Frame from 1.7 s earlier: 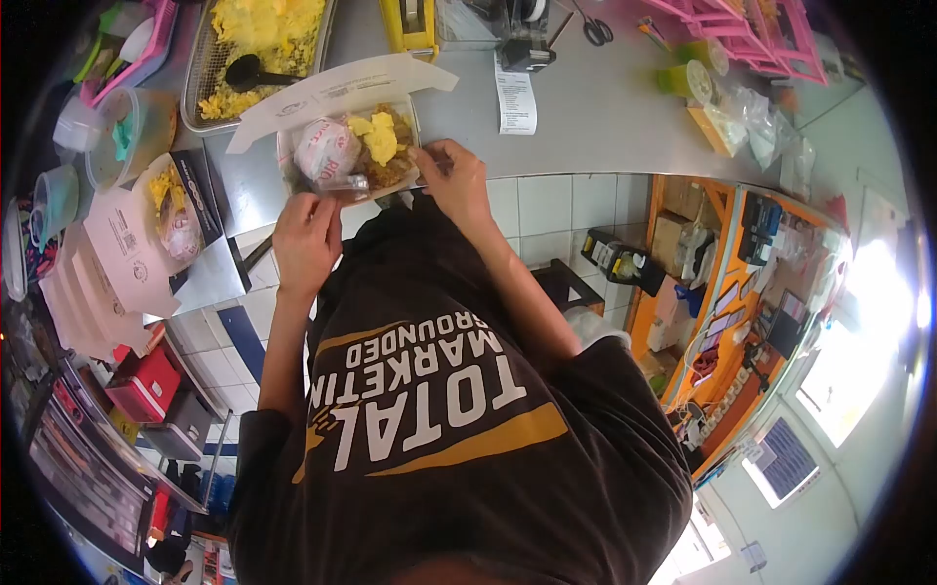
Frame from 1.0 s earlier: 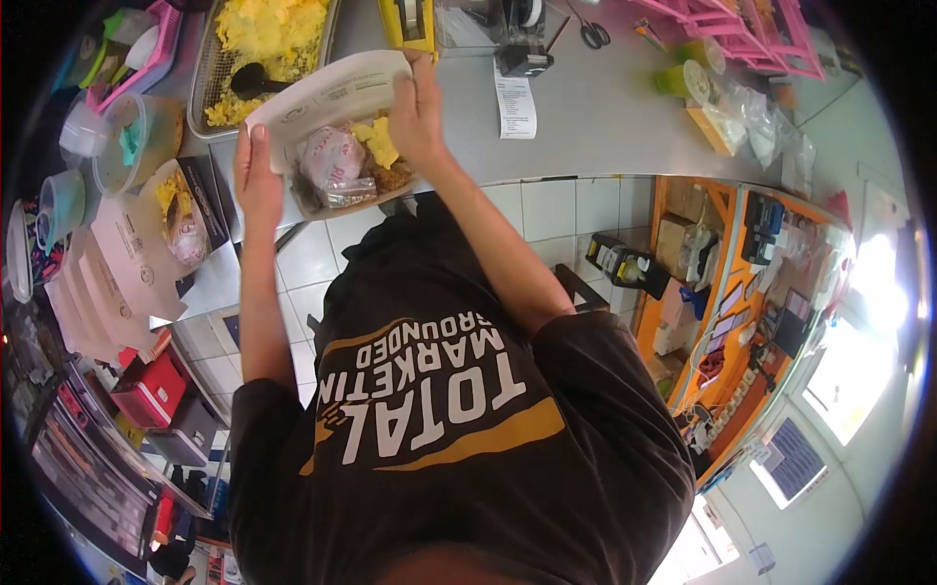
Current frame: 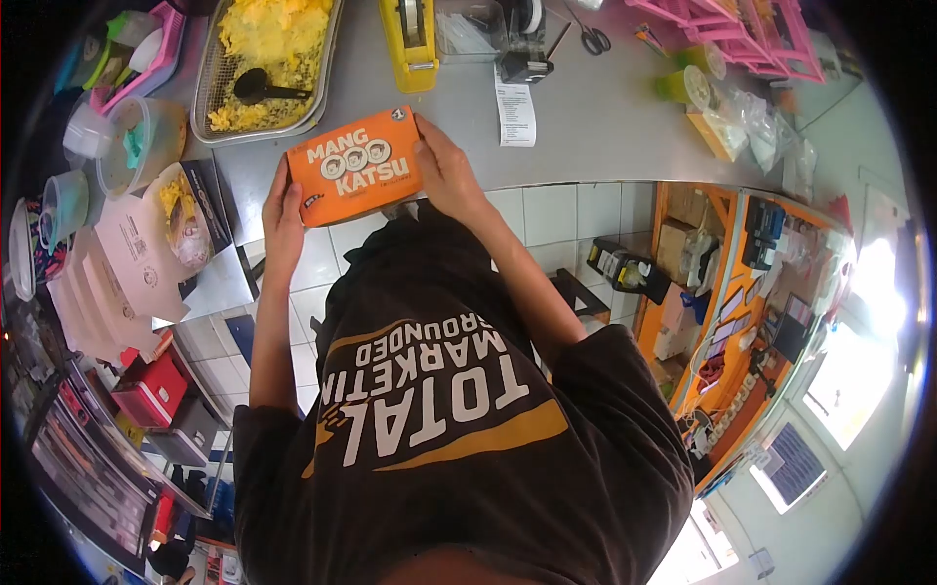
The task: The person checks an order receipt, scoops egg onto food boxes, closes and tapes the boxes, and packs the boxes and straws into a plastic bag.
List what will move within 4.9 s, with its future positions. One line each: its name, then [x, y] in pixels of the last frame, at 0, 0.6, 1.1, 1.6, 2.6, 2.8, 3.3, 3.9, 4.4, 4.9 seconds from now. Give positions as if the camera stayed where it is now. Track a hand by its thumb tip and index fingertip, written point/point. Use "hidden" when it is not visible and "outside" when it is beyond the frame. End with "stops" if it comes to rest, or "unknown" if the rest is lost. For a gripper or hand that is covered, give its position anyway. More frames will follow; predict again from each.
orange Mang Katsu food box: [356, 165] [360, 172] [359, 171] [360, 173] [369, 152] [369, 152] [370, 151] [378, 145] [378, 144] [364, 145]
left hand: [294, 179]/[290, 155] [294, 185]/[297, 166] [295, 185]/[295, 164] [334, 215]/[343, 151] [357, 201]/[373, 154] [351, 202]/[372, 155] [348, 202]/[370, 154] [367, 195]/[379, 151] [374, 190]/[377, 150] [358, 196]/[339, 154]
right hand: [417, 145]/[416, 120] [420, 139]/[411, 130] [408, 120]/[407, 123] [419, 201]/[426, 179] [453, 161]/[446, 136] [554, 57]/[561, 56] [540, 73]/[532, 75] [391, 184]/[391, 189] [393, 184]/[394, 185] [396, 192]/[372, 185]

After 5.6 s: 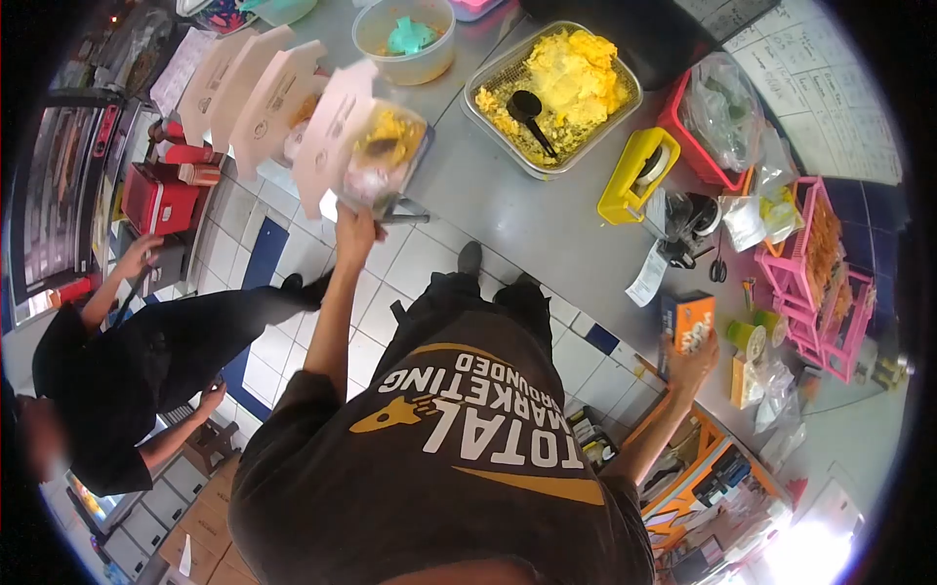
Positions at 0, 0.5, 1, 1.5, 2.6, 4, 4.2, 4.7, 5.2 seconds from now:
orange Mang Katsu food box: [690, 322] [705, 344] stops
orange Mang Katsu food box: [373, 152] [538, 238] [567, 237] [576, 234] [567, 251] [575, 251] [580, 249] stops
left hand: [363, 201]/[360, 200] [479, 236]/[474, 211] [557, 194]/[560, 188] [563, 172]/[561, 173] [516, 228]/[516, 209] [537, 267]/[586, 225] [535, 267]/[584, 228] [531, 260]/[583, 249] [552, 269]/[591, 252]
right hand: [670, 338]/[715, 326] [620, 261]/[648, 243] [634, 229]/[636, 217] [643, 212]/[634, 203] [614, 263]/[604, 249] [578, 292]/[590, 283] [570, 280]/[595, 272] [596, 282]/[604, 268] [696, 267]/[698, 270]

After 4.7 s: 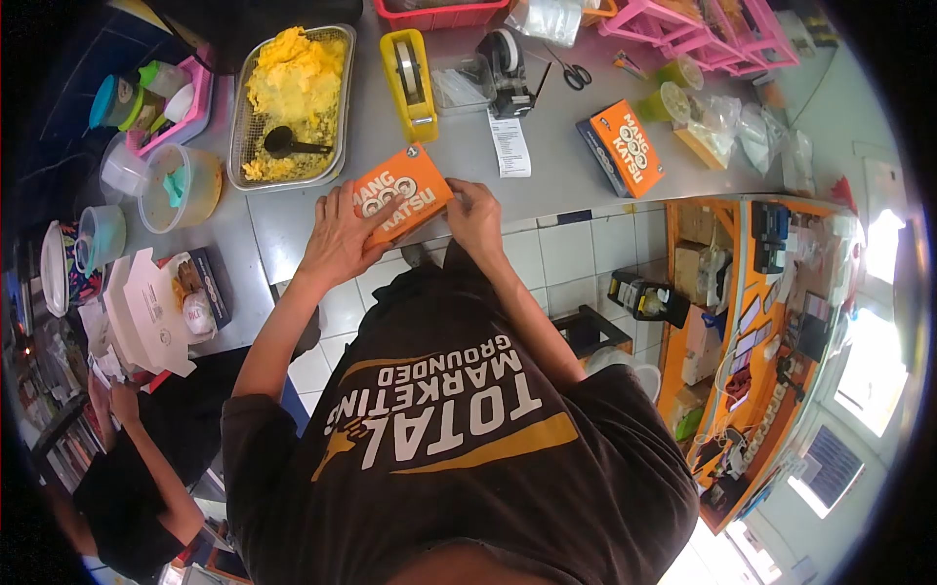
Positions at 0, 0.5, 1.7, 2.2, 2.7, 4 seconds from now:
orange Mang Katsu food box: [395, 197] [397, 194] [405, 191] [394, 193] [562, 146] [649, 151]
orange Mang Katsu food box: [184, 298] [184, 298] [184, 298] [184, 298] [208, 294] [391, 207]
left hand: [379, 243]/[401, 197] [401, 232]/[412, 190] [407, 229]/[414, 184] [397, 240]/[391, 191] [253, 311]/[256, 303] [349, 252]/[339, 255]
right hand: [451, 203]/[449, 185] [526, 99]/[536, 98] [422, 223]/[422, 231] [414, 226]/[391, 198] [556, 182]/[589, 131] [448, 215]/[455, 203]

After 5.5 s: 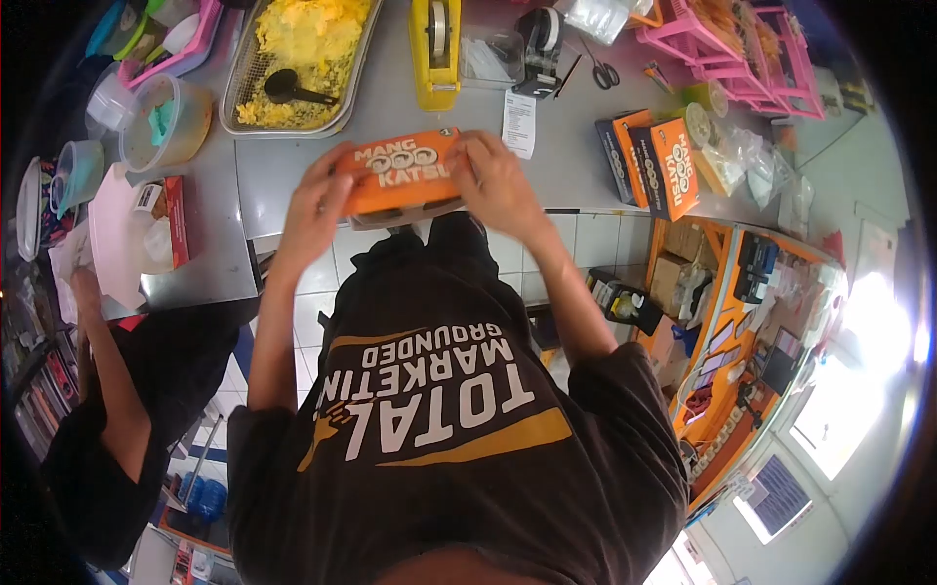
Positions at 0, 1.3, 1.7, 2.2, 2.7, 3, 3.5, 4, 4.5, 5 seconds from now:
orange Mang Katsu food box: [403, 175] [411, 179] [414, 176] [421, 173] [421, 172] [419, 172] [443, 185] [444, 185] [441, 181] [441, 177]
white paper order receipt: [518, 124] [518, 124] [518, 124] [518, 124] [518, 124] [518, 124] [459, 131] [452, 178] [454, 187] [456, 189]
left hand: [349, 181]/[357, 168] [352, 191]/[339, 161] [381, 208]/[362, 144] [370, 217]/[393, 147] [375, 216]/[409, 163] [395, 210]/[423, 170] [429, 218]/[439, 156] [433, 218]/[429, 158] [427, 220]/[440, 185] [425, 219]/[445, 184]
right hand: [457, 164]/[451, 141] [451, 145]/[447, 141] [458, 158]/[464, 145] [431, 211]/[462, 180] [465, 188]/[468, 174] [498, 161]/[504, 155] [500, 141]/[497, 141] [470, 170]/[478, 159] [463, 181]/[474, 164] [510, 123]/[530, 117]

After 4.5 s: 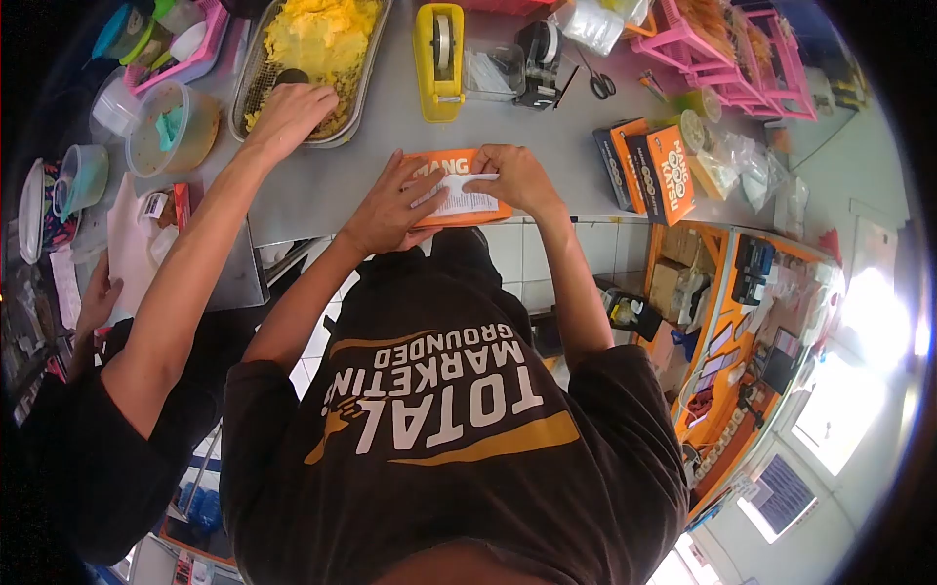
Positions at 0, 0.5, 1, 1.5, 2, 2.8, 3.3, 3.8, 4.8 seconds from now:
orange Mang Katsu food box: [455, 187] [454, 187] [453, 187] [457, 183] [459, 183] [456, 183] [457, 183] [454, 183] [513, 179]
white paper order receipt: [460, 196] [461, 198] [461, 197] [467, 192] [469, 197] [466, 197] [464, 199] [466, 198] [524, 184]
left hand: [434, 228]/[447, 193] [431, 227]/[451, 193] [433, 228]/[446, 195] [436, 226]/[452, 191] [438, 226]/[454, 194] [439, 224]/[448, 194] [442, 224]/[447, 188] [438, 224]/[448, 187] [532, 220]/[518, 173]
right hand: [469, 190]/[479, 173] [513, 133]/[531, 127] [556, 94]/[548, 91] [493, 203]/[486, 209] [461, 218]/[455, 229] [480, 224]/[487, 228] [543, 74]/[541, 78] [489, 160]/[487, 151] [782, 198]/[780, 197]

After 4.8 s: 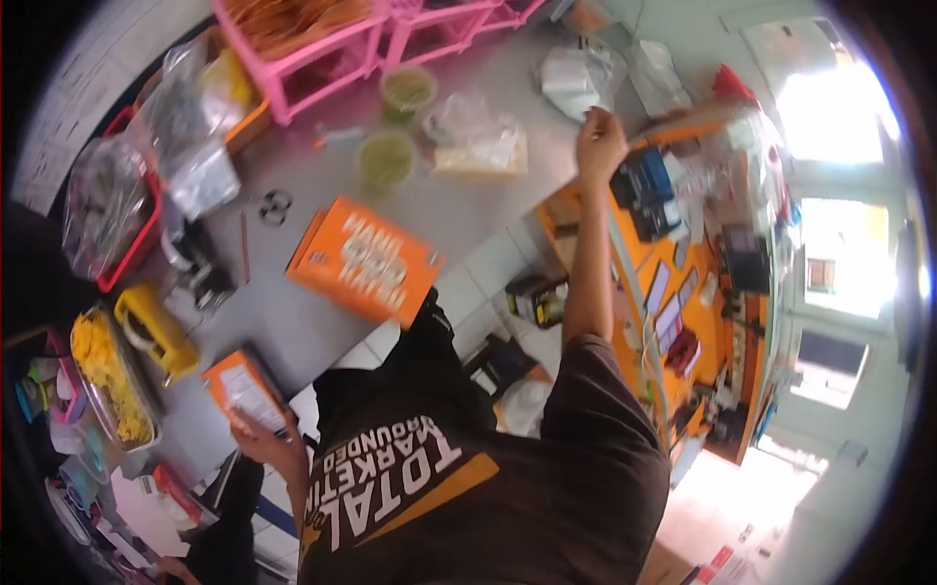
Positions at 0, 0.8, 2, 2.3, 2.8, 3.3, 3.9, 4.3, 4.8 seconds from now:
white paper order receipt: [252, 399] [257, 381] stops
clear plastic bag: hidden [603, 67] [740, 159] [567, 335] [606, 319] [633, 308] [637, 300] [636, 294] [628, 294]
left hand: [286, 412]/[235, 405] [470, 148]/[433, 107] [649, 187]/[655, 176] [592, 292]/[587, 305] [621, 291]/[616, 302] [633, 301]/[631, 299] [642, 299]/[639, 307] [635, 296]/[631, 304] [634, 294]/[625, 301]
right hand: [595, 111]/[595, 111] [612, 56]/[614, 57] [807, 110]/[810, 102] [635, 310]/[643, 277] [613, 319]/[607, 312] [644, 305]/[640, 308] [647, 304]/[645, 305] [655, 301]/[648, 301] [647, 297]/[641, 296]

